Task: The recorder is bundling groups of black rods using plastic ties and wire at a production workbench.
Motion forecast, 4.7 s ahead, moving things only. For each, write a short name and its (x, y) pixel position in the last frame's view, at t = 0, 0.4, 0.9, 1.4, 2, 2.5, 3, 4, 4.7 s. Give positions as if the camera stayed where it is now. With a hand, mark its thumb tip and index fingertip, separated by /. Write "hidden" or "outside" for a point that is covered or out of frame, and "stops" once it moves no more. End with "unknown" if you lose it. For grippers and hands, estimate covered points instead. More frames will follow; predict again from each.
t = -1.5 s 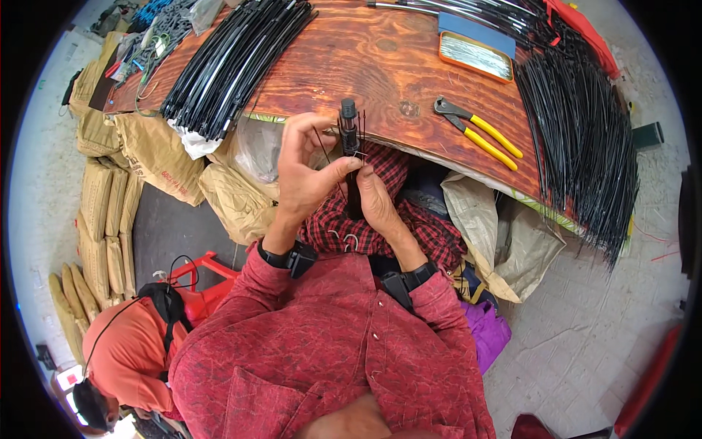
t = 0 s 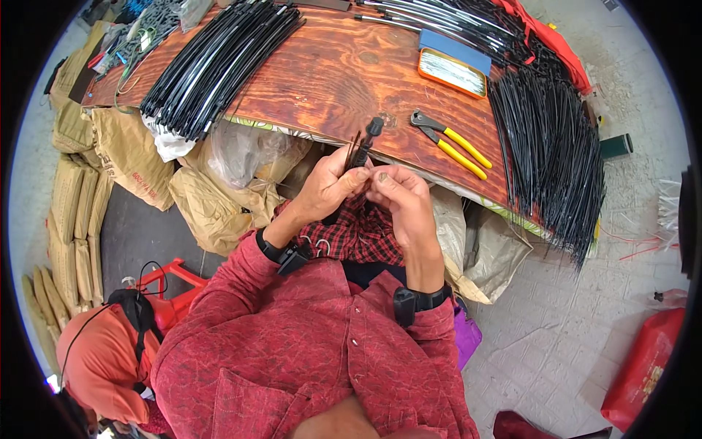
black umbrella shaft with ribs: (356, 165) (362, 169) (349, 164) (352, 166) (345, 163) (350, 167) (356, 172) (353, 170) (372, 158)
yellow-handled cutting pliers: (450, 143) (444, 136) (419, 193) (398, 198) (395, 196) (395, 216) (393, 212) (392, 203) (419, 186)
left hand: (366, 169)/(368, 169) (367, 172)/(386, 163) (354, 163)/(371, 162) (357, 167)/(375, 162) (356, 170)/(375, 158) (355, 174)/(377, 163) (361, 181)/(385, 171) (355, 168)/(383, 167) (379, 171)/(387, 147)
right hand: (380, 174)/(371, 176) (452, 153)/(464, 144) (415, 196)/(411, 204) (391, 215)/(401, 208) (403, 216)/(397, 213) (407, 218)/(398, 235) (393, 230)/(379, 233) (387, 215)/(380, 228) (421, 200)/(425, 203)

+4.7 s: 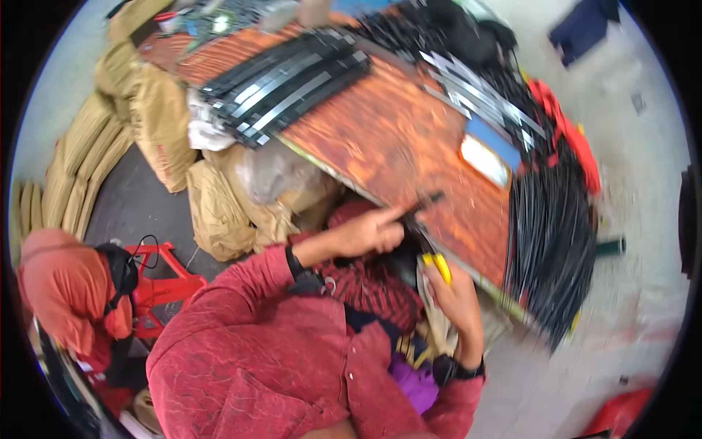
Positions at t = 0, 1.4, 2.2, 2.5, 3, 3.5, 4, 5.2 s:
black umbrella shaft with ribs: (395, 219) (368, 158) (282, 105) (288, 108) stops
left hand: (400, 234)/(411, 213) (322, 189)/(336, 165) (255, 155)/(236, 123) (260, 155)/(242, 125) (262, 146)/(251, 131) (257, 139)/(250, 132) (257, 141)/(250, 132) (101, 270)/(70, 280)
right hand: (429, 268)/(431, 271) (386, 185)/(380, 169) (325, 56)/(326, 67) (319, 61)/(324, 72) (310, 66)/(328, 88) (306, 65)/(334, 91) (307, 66)/(330, 91) (430, 71)/(415, 84)

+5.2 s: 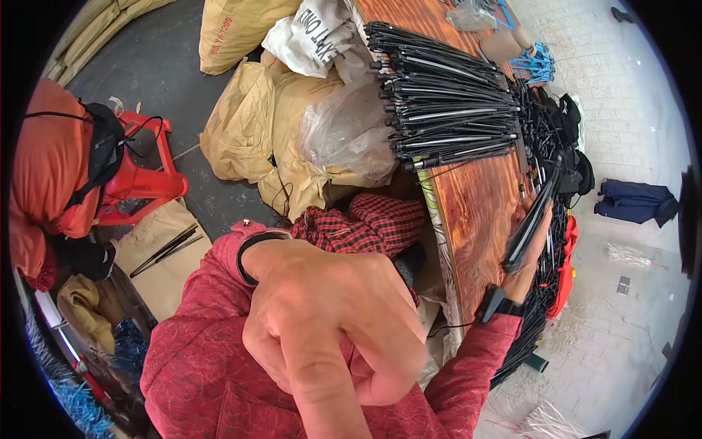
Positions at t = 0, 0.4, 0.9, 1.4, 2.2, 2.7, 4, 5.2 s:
small bunch of thin black ribs: (532, 217) (547, 218) (505, 238) (495, 239) (497, 231) (497, 232) (494, 229) (504, 226)
left hand: (356, 426)/outside outside (407, 298)/(417, 307) (390, 121)/(384, 79) (398, 129)/(388, 85) (392, 132)/(388, 87) (391, 153)/(387, 88) (396, 30)/(397, 11)
right hand: (547, 204)/(529, 197) (558, 213)/(543, 203) (522, 224)/(510, 225) (510, 223)/(500, 223) (511, 219)/(499, 227) (513, 217)/(499, 223) (512, 215)/(504, 213) (509, 217)/(526, 217)

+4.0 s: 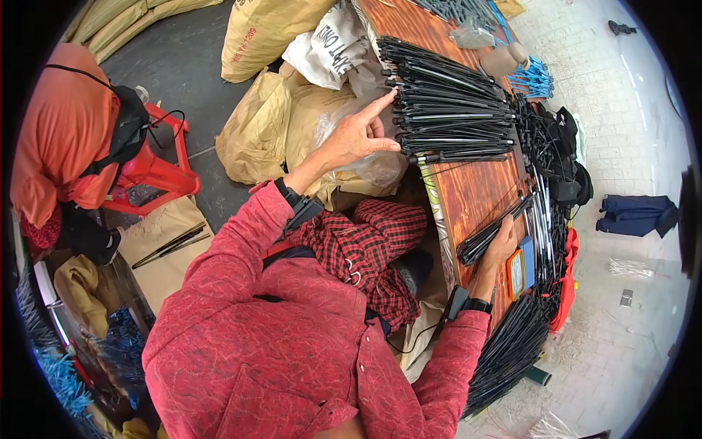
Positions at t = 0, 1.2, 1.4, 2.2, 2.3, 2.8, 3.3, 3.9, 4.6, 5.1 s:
large bundle of black umbrella frames: (450, 103) (450, 103) (446, 109) (475, 150) (481, 158) (518, 226) stops
left hand: (396, 149)/(393, 93) (401, 43)/(403, 27) (430, 53)/(421, 42) (460, 121)/(458, 100) (457, 117)/(454, 95) (439, 110)/(450, 86) (429, 104)/(447, 85) unknown
right hand: (510, 216)/(503, 217) (507, 217)/(524, 216) (474, 192)/(479, 190) (452, 153)/(454, 159) (457, 150)/(454, 154) (501, 293)/(506, 274) outside (527, 433)/(523, 433) outside (534, 427)/(529, 428)

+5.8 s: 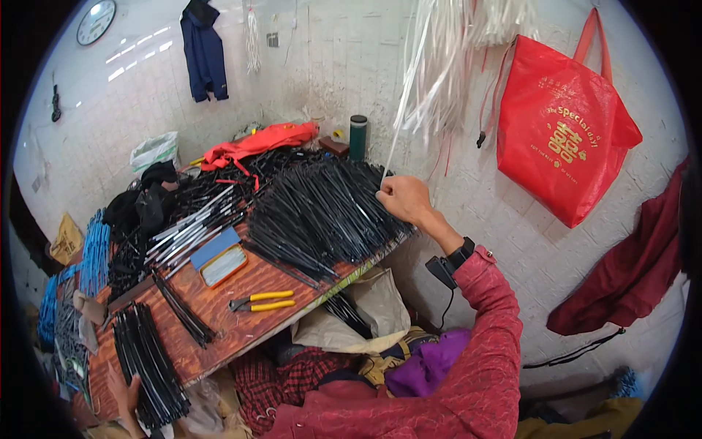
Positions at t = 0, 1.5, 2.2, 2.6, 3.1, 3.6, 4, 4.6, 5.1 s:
white plastic strap: (401, 110) (268, 338) stops
left hand: (133, 378)/(110, 359) (280, 373)/(272, 364) (272, 366)/(280, 368) (278, 371)/(284, 370) (275, 368)/(279, 369) (272, 368)/(279, 370) (273, 369)/(281, 371) (274, 364)/(270, 365) (267, 364)/(265, 366)
right hand: (381, 196)/(386, 195) (271, 349)/(274, 353) (273, 353)/(274, 353) (272, 352)/(273, 353) (277, 356)/(276, 357) (277, 358)/(276, 360) (278, 360)/(278, 362) (276, 357)/(280, 359) (272, 358)/(276, 361)

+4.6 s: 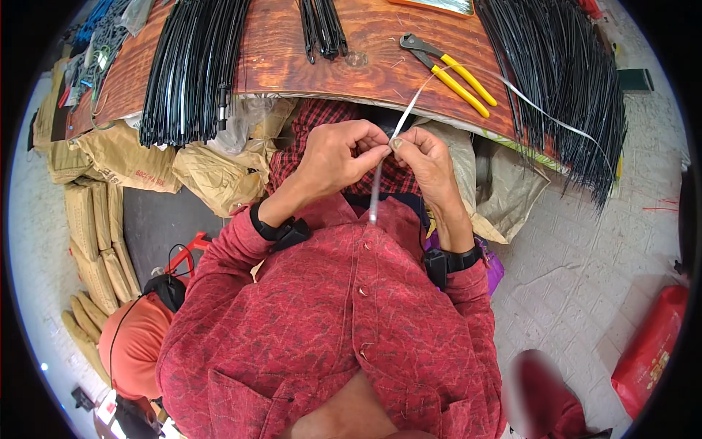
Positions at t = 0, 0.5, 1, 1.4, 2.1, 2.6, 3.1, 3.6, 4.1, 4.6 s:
white plastic strap: (409, 110) (409, 108) (410, 112) (406, 113) (389, 138) (384, 142) (376, 119) (379, 119) (380, 131) (379, 130)
left hand: (387, 150)/(379, 146) (375, 142)/(370, 140) (372, 143)/(373, 143) (370, 151)/(368, 146) (352, 169)/(348, 165) (343, 174)/(349, 174) (350, 157)/(356, 158) (354, 157)/(360, 158) (352, 167)/(355, 168) (353, 171)/(355, 173)
right hand: (395, 143)/(395, 148) (386, 138)/(385, 144) (388, 141)/(384, 146) (383, 144)/(382, 150) (362, 163)/(365, 168) (361, 169)/(359, 177) (366, 157)/(360, 163) (362, 163)/(360, 168) (361, 171)/(359, 174) (369, 164)/(363, 165)

